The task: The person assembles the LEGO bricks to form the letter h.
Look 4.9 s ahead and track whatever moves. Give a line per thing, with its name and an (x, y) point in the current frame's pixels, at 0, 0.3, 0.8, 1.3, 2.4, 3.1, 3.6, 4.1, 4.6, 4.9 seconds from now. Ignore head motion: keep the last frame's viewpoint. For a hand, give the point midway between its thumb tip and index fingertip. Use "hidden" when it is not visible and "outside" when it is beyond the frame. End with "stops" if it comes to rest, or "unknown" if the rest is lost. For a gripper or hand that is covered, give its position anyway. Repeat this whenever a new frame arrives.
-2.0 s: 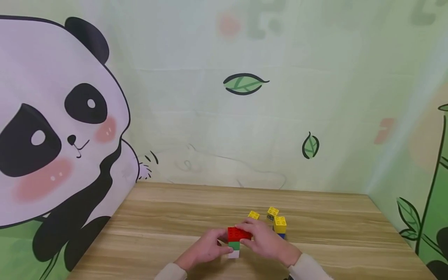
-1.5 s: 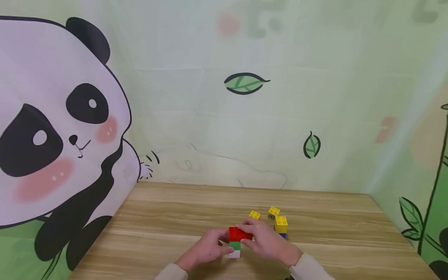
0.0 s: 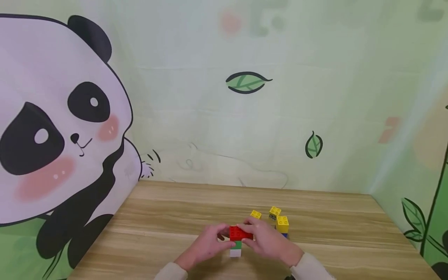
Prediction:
right hand: (235, 226) (235, 225) (235, 226) (235, 226) (236, 227) (236, 228) (236, 228) (235, 227) (241, 225) (252, 222)

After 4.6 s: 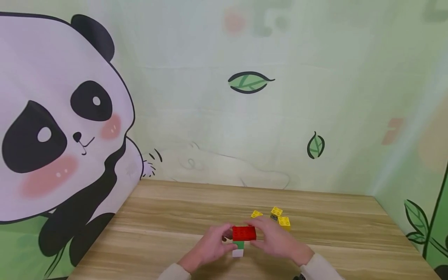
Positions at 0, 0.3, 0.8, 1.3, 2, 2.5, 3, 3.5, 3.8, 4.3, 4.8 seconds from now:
yellow and blue brick stack: (284, 223) (284, 223) (284, 223) (283, 229) (282, 230) (279, 235) (273, 240) (267, 243) (265, 244) (261, 244) (259, 244)
left hand: (237, 231) (237, 231) (237, 231) (238, 229) (242, 223) (245, 226) (246, 226) stops
right hand: (242, 225) (253, 222) (270, 215) (275, 214) (273, 220) (270, 226) (264, 230) (259, 232) (256, 232) (252, 231) (251, 231)

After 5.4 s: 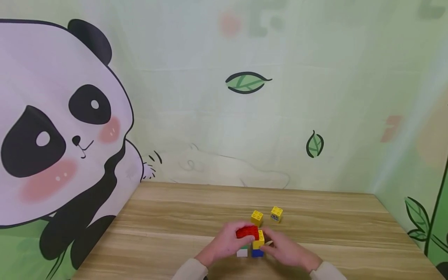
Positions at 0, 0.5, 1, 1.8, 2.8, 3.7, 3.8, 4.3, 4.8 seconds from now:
left hand: (252, 224) (252, 225) (252, 226) (251, 226) (252, 226) (241, 228) stops
right hand: (251, 231) (251, 232) (251, 232) (251, 232) (251, 232) (252, 234) (254, 234) (268, 219) (273, 205)

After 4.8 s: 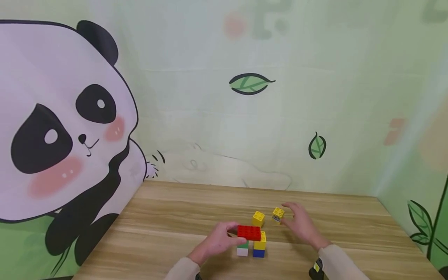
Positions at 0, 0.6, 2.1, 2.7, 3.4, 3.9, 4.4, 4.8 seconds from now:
yellow brick with printed picture: (278, 215) (278, 214) (280, 218) (273, 218) (265, 218) (254, 224) (250, 225) (248, 225)
right hand: (275, 206) (273, 207) (273, 210) (266, 211) (257, 210) (249, 215) (243, 217) (242, 217)

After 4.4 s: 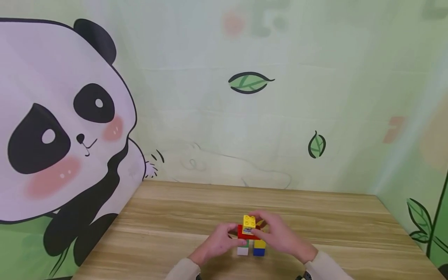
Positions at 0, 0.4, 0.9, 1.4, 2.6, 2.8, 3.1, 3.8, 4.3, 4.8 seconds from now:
right hand: (243, 216) (242, 217) (240, 217) (238, 216) (238, 216) (238, 218) (238, 218) (238, 218) (242, 217) (253, 210)

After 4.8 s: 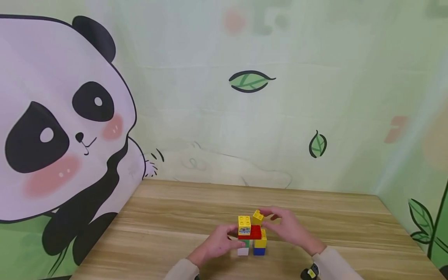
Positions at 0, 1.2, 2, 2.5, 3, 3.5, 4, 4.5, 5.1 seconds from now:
plain yellow brick: (258, 218) (258, 217) (257, 217) (263, 217) (266, 213) (266, 210) (264, 207) (258, 209) (249, 212)
right hand: (253, 210) (254, 210) (252, 210) (257, 209) (260, 205) (259, 204) (258, 200) (251, 201) (245, 205)

